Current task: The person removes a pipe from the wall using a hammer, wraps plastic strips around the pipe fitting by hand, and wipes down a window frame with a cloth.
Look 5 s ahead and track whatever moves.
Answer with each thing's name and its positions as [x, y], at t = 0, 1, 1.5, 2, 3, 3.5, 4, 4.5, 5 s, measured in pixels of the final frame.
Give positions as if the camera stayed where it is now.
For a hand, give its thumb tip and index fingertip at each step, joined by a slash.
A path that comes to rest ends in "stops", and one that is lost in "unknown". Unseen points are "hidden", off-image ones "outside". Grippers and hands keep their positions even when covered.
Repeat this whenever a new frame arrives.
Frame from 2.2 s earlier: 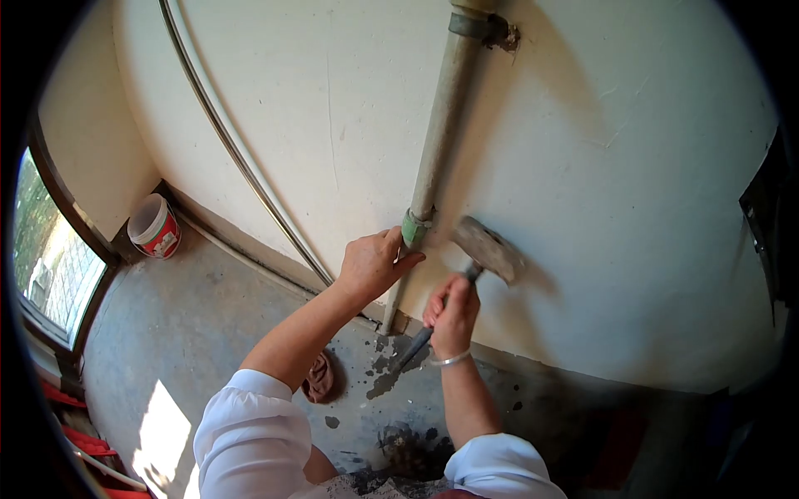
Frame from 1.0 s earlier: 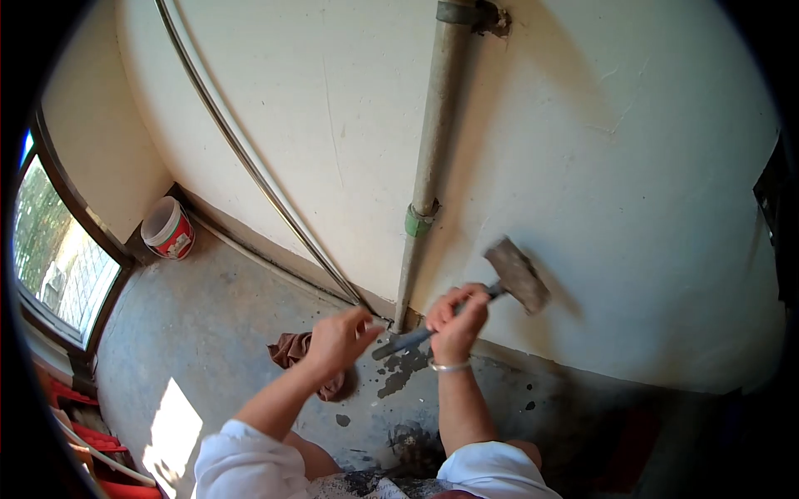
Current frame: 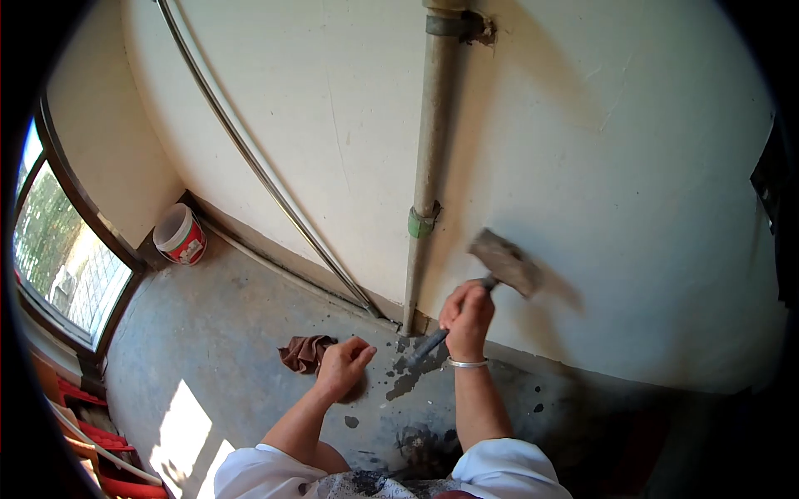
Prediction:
short-handled sledgehammer: [488, 282] [460, 265] [480, 277] [460, 345] [458, 399] [448, 404] [477, 463] hidden hidden
brown cloth: [310, 357] [310, 357] [310, 357] [323, 362] [371, 378] [378, 417] outside [213, 479] hidden
left hand: [373, 351]/[366, 351] [354, 341]/[350, 344] [356, 340]/[351, 342] [330, 362]/[323, 353] [362, 376]/[362, 371] [391, 429]/[384, 428] [351, 481]/[356, 491] [163, 457]/[170, 455] unknown
right hand: [483, 285]/[461, 304] [457, 262]/[439, 284] [475, 279]/[452, 296] [452, 352]/[466, 351] [462, 408]/[468, 400] [457, 412]/[467, 405] [483, 477]/[498, 469] unknown

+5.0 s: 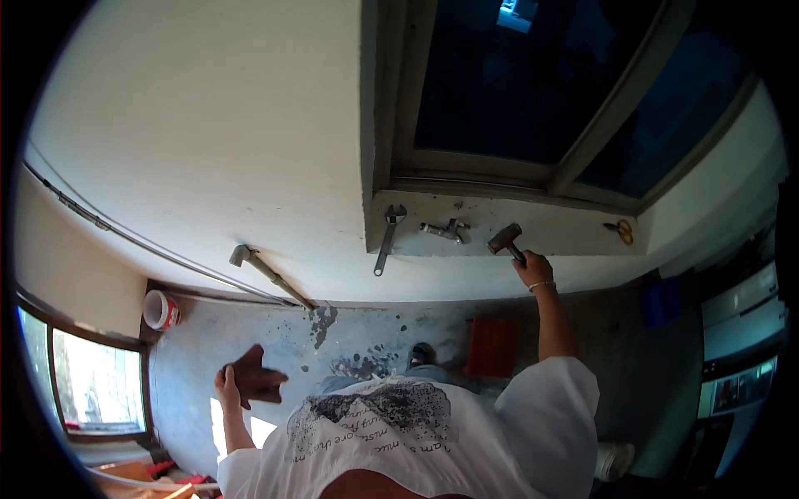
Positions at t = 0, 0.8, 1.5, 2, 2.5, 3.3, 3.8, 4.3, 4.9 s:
short-handled sledgehammer: [514, 249] [507, 216] stops
brown cloth: [256, 378] [327, 336] [346, 342] [376, 292] [382, 290] [283, 403] [443, 306] [496, 314] [289, 380]
adjustable wrench: [388, 238] [388, 238] [392, 231] [444, 194] stops
left hand: [228, 366]/[234, 370] [301, 339]/[299, 348] [322, 348]/[318, 354] [353, 290]/[348, 298] [404, 295]/[400, 286] [310, 431]/[307, 427] [309, 453]/[305, 451] [298, 445]/[295, 441] [278, 385]/[275, 383]
right hand: [514, 260]/[524, 261] [429, 227]/[424, 216] [404, 214]/[402, 213] [463, 194]/[460, 191] [390, 275]/[372, 281] [310, 400]/[308, 401] [434, 307]/[436, 306] [501, 306]/[507, 306] [363, 378]/[366, 377]

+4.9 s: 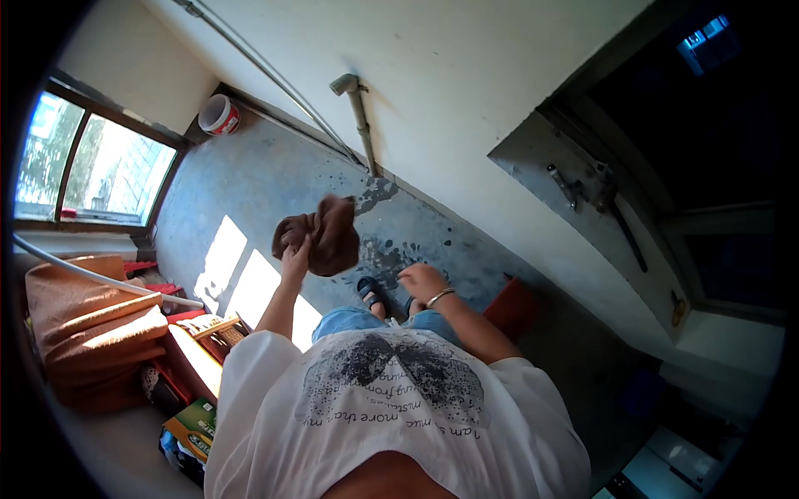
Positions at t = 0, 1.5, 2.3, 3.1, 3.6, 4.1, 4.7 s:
brown cloth: [322, 237] [528, 151] stops
metal faucet: [566, 187] [569, 189] [319, 286] [221, 350] [236, 337] [219, 338] [230, 347]
left hand: [309, 237]/[306, 234] [388, 258]/[382, 250] [311, 274]/[332, 265] [221, 346]/[226, 328] [234, 312]/[256, 318] [217, 334]/[233, 318] [232, 341]/[246, 320]
right hand: [401, 277]/[404, 277] [558, 204]/[570, 192] [359, 289]/[352, 261] [249, 339]/[238, 318] [260, 341]/[233, 322] [256, 339]/[236, 310] [220, 321]/[218, 301]

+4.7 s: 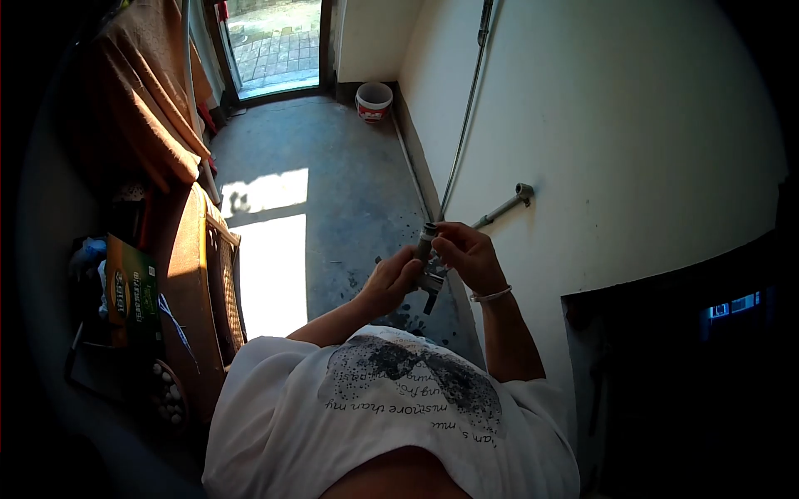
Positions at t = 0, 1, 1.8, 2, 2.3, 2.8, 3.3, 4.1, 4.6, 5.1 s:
metal faucet: [428, 262] [409, 256] [428, 260] [437, 266] [488, 286] [568, 337] [551, 349] [276, 382] [204, 309] [170, 242]
left hand: [417, 260]/[428, 259] [392, 236]/[421, 248] [397, 243]/[416, 263] [420, 261]/[429, 272] [464, 266]/[472, 280] [561, 333]/[558, 339] [559, 339]/[556, 326] [239, 395]/[252, 384] [189, 383]/[194, 375] [241, 449]/[242, 453]
right hand: [438, 241]/[433, 227] [453, 243]/[462, 214] [460, 249]/[456, 242] [472, 260]/[470, 253] [518, 283]/[512, 274] [574, 344]/[564, 337] [550, 355]/[549, 353] [292, 378]/[283, 365] [209, 305]/[212, 306] [170, 239]/[177, 241]

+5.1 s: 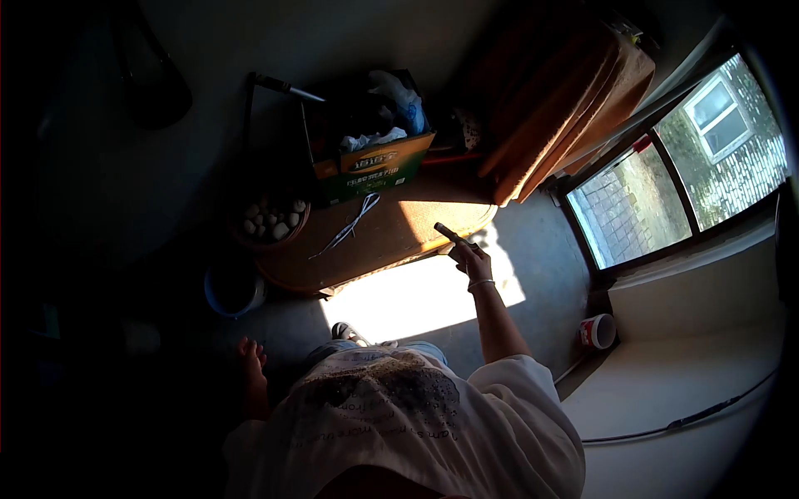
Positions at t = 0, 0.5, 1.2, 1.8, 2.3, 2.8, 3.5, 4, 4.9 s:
metal faucet: [457, 241] [455, 174] hidden hidden hidden hidden hidden hidden [417, 282]
left hand: [251, 342]/[245, 337] [265, 341]/[259, 337] [331, 395]/[324, 402] [367, 384]/[356, 395] [387, 387]/[379, 399] [395, 401]/[391, 407] [378, 391]/[374, 393] [388, 383]/[383, 390] [400, 394]/[397, 393]
right hand: [461, 243]/[459, 248] [459, 171]/[459, 180] [431, 151]/[433, 160] [429, 155]/[423, 158] [415, 155]/[410, 160] [421, 156]/[415, 162] [424, 160]/[422, 165] [432, 156]/[434, 160] [433, 284]/[437, 285]

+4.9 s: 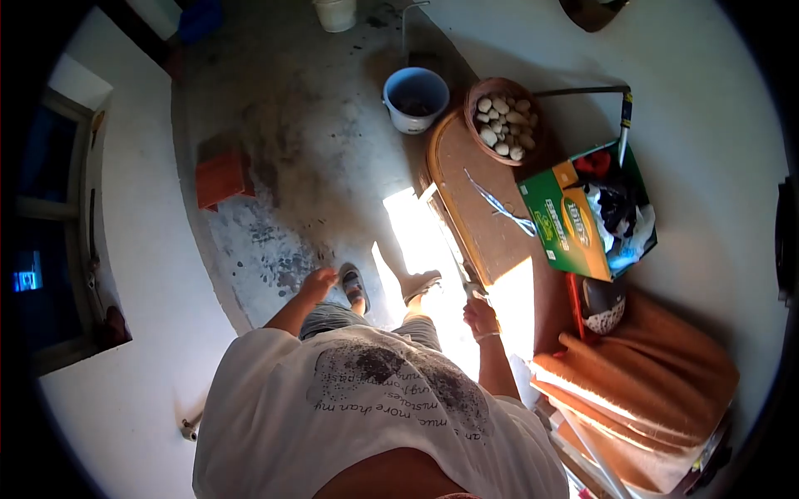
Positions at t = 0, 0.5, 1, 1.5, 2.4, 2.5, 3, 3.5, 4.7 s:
metal faucet: [471, 284] [418, 310] [416, 322] [383, 366] [473, 415] [484, 413] [515, 411] [492, 423] [373, 437]
left hand: [335, 277]/[334, 275] [394, 299]/[404, 300] [377, 332]/[386, 330] [341, 376]/[354, 371] [441, 416]/[446, 418] [455, 417]/[460, 417] [484, 404]/[483, 395] [483, 426]/[487, 417] [362, 444]/[365, 434]
right hand: [470, 301]/[469, 306] [430, 335]/[428, 334] [439, 324]/[434, 326] [426, 377]/[421, 372] [489, 424]/[479, 418] [503, 421]/[491, 416] [532, 418]/[521, 419] [504, 429]/[497, 424] [390, 431]/[383, 432]

